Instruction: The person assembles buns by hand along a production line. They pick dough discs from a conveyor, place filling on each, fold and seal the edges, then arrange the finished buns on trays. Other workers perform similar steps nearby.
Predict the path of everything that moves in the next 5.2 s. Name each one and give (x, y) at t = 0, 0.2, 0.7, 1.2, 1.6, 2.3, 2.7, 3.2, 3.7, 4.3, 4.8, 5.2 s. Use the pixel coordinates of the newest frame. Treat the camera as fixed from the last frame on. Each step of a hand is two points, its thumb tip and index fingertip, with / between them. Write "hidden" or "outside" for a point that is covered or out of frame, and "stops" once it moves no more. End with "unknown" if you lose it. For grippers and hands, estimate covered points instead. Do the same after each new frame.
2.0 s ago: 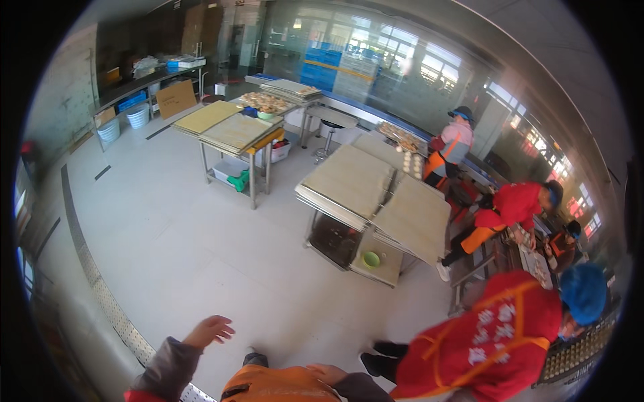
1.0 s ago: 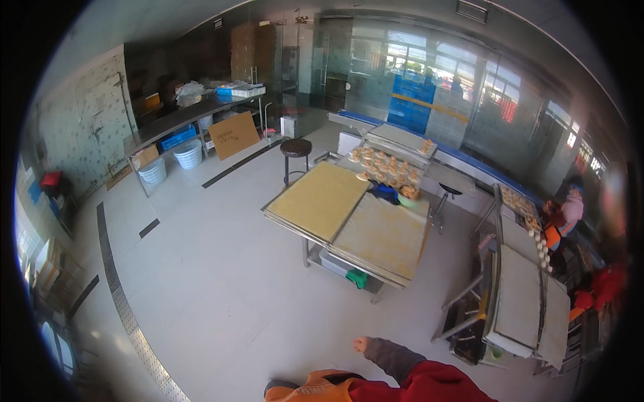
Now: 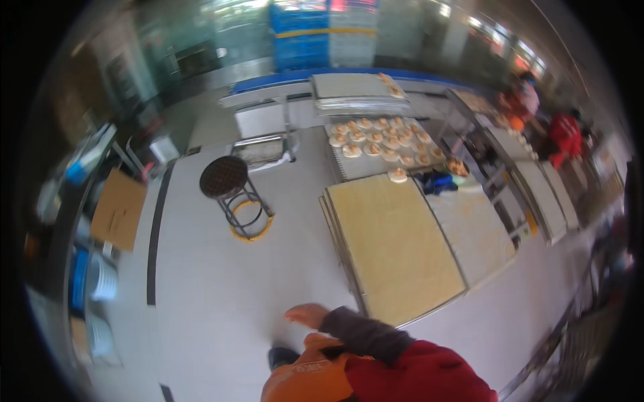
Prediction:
dough disc with filling: (397, 175) (397, 175) (397, 175) (397, 190) (395, 164) (366, 157) (369, 157) (392, 177) (396, 183) (398, 176) (380, 166) (380, 166)
yellow tray liner cloth: (392, 246) (392, 246) (392, 246) (392, 246) (392, 246) (380, 232) (376, 245) (376, 269) (398, 208) stops
left hand: (251, 388)/(252, 389) (207, 346)/(202, 346) (342, 179)/(345, 181) (396, 196)/(390, 193) (385, 180)/(392, 177) (369, 162)/(372, 168) (372, 161)/(373, 166) (392, 177)/(393, 181) (396, 185)/(398, 184) (397, 178)/(399, 177) (364, 157)/(370, 159) (331, 77)/(334, 80)
right hand: (294, 320)/(288, 318) (349, 255)/(345, 252) (410, 203)/(410, 203) (402, 206)/(405, 209) (396, 190)/(403, 189) (410, 257)/(426, 263) (417, 296)/(425, 309) (419, 340)/(417, 347) (408, 227)/(414, 225) (402, 190)/(403, 191) (413, 193)/(409, 193) (424, 206)/(426, 209)

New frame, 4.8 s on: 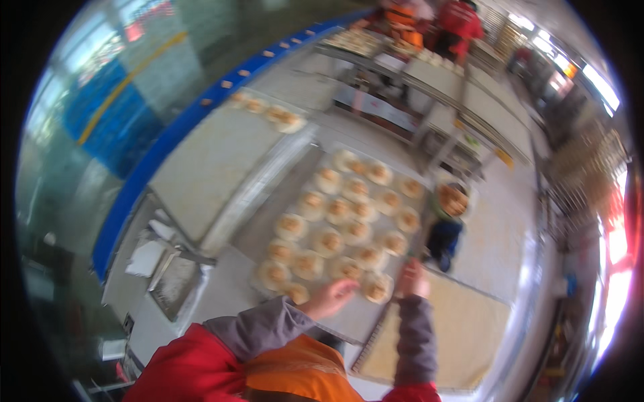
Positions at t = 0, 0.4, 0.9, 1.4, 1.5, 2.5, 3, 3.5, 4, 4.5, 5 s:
handful of meat filling: (205, 102) (205, 102) (205, 102) (142, 167) (143, 169) (180, 146) (182, 149) (148, 157) (202, 164) (408, 205) (438, 191)
handful of meat filling: hidden hidden hidden hidden hidden hidden hidden hidden hidden (447, 248) (460, 210)
left hand: (350, 295)/(355, 285) (180, 192)/(186, 189) (139, 185)/(138, 182) (159, 184)/(152, 168) (157, 183)/(150, 168) (177, 154)/(171, 137) (179, 157)/(172, 139) (163, 173)/(164, 169) (205, 154)/(215, 153) (425, 182)/(424, 186) (452, 187)/(450, 180)
right hand: (417, 264)/(409, 263) (438, 270)/(439, 266) (384, 200)/(383, 195) (179, 139)/(179, 136) (176, 148)/(177, 138) (222, 115)/(226, 106) (204, 126)/(205, 122) (167, 170)/(172, 168) (221, 158)/(226, 156) (459, 243)/(456, 240) (471, 212)/(468, 208)

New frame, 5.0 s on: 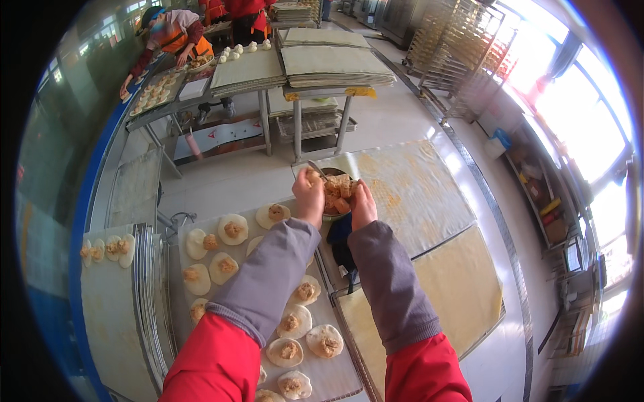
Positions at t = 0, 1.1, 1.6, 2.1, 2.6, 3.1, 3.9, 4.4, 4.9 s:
dark blue rag: (341, 241) (349, 240) (382, 253) (382, 238) stops
dough disc with filling: hidden (93, 150) (93, 150) (93, 150) (93, 150) (93, 150) (93, 150) (91, 329) (85, 362)
long piece of meat filling: hidden hidden (87, 181) (87, 181) (87, 181) (87, 181) (105, 268) (102, 333) (99, 369)
dough disc with filling: hidden hidden (106, 141) (106, 141) (106, 141) (106, 141) (106, 141) (106, 141) (125, 301)
left hand: (320, 176)/(313, 168) (290, 202)/(287, 197) (382, 258)/(372, 245) (200, 334)/(197, 296) (57, 307)/(60, 299) (64, 295)/(67, 291) (81, 284)/(78, 277) (89, 338)/(80, 328) (102, 373)/(92, 364)
right hand: (360, 184)/(354, 180) (359, 239)/(362, 219) (385, 248)/(384, 240) (381, 255)/(386, 237) (250, 282)/(246, 265) (94, 297)/(91, 288) (83, 280)/(77, 273) (83, 315)/(79, 307) (90, 311)/(92, 299)

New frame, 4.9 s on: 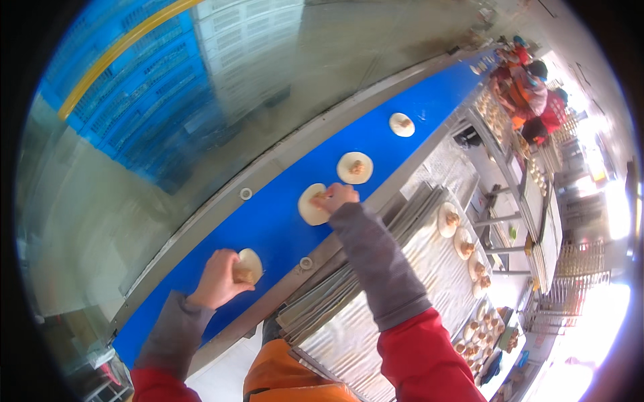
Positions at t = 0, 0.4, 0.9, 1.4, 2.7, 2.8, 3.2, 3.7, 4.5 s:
dough disc with filling: (248, 265) (215, 311) (416, 278) (407, 269) (407, 269) (407, 269) (407, 269) (407, 269) (438, 232)
long piece of meat filling: (243, 273) (206, 314) (305, 299) (408, 268) (408, 268) (408, 268) (408, 268) (408, 268) (438, 234)
dough disc with filling: (315, 204) (266, 244) (429, 251) (439, 257) stops
dough disc with filling: (354, 168) (354, 168) (354, 168) (220, 279) (307, 334) (353, 334) (426, 313) (464, 291) (464, 291)
dough disc with filling: (401, 125) (401, 125) (401, 125) (292, 214) (449, 276) (449, 268) (454, 271) stops
left hand: (251, 287)/(238, 258) (215, 316)/(200, 296) (420, 290)/(420, 263) (217, 277)/(202, 264) (304, 323)/(315, 317) (361, 324)/(365, 316) (450, 296)/(445, 292) (451, 300)/(467, 285) (438, 241)/(431, 217)
right hand: (314, 202)/(330, 193) (269, 245)/(272, 229) (437, 244)/(443, 235) (285, 205)/(310, 195) (443, 273)/(442, 262) (443, 267)/(446, 255) (435, 306)/(433, 296) (470, 290)/(474, 282) (425, 262)/(429, 247)

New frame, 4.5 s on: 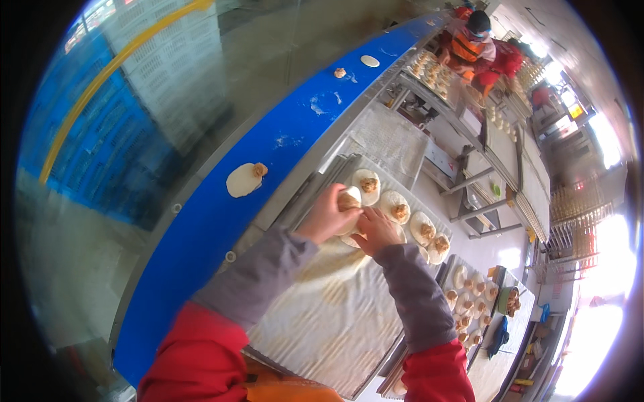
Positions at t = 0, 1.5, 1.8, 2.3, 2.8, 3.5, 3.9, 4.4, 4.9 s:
long piece of meat filling: (347, 202) (335, 205) (335, 205) (335, 205) (335, 205) (340, 207) (336, 208) (358, 222) (359, 256)
dough disc with filling: (245, 179) (278, 276) (330, 250) (316, 252) stops
plain dough disc: (369, 61) (369, 61) (369, 61) (254, 170) (199, 229) (358, 276) stops
small lump of meat filling: (340, 72) (340, 72) (340, 72) (188, 223) (180, 233) (375, 277) (381, 273) (388, 267) (388, 267)
left hand: (356, 211)/(344, 187) (264, 267)/(277, 263) (322, 247)/(320, 233) (202, 236)/(202, 223) (196, 247)/(187, 229) (335, 227)/(335, 203) (330, 214)/(331, 198) (345, 226)/(353, 213) (351, 264)/(357, 250)
right hand: (354, 236)/(354, 219) (277, 285)/(289, 254) (338, 259)/(348, 242) (260, 177)/(270, 159) (213, 230)/(218, 222) (371, 255)/(375, 244) (345, 217)/(339, 202) (362, 231)/(353, 222) (363, 266)/(355, 259)

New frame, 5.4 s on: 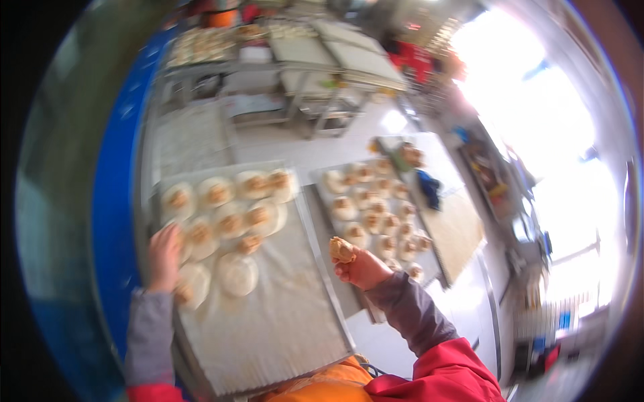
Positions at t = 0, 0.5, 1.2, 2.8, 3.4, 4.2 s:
dark blue rag: (430, 188) (430, 188) (413, 183) (448, 214) stops
long piece of meat filling: (342, 250) (421, 166) hidden hidden hidden hidden
left hand: (176, 246)/(177, 227) (124, 297)/(118, 280) (193, 360)/(174, 341) (400, 304)/(398, 290) (300, 362)/(296, 350) (250, 302)/(240, 290)
right hand: (352, 247)/(334, 246) (420, 167)/(421, 163) (417, 184)/(420, 180) (428, 251)/(426, 250) (379, 276)/(373, 275) (368, 300)/(363, 300)

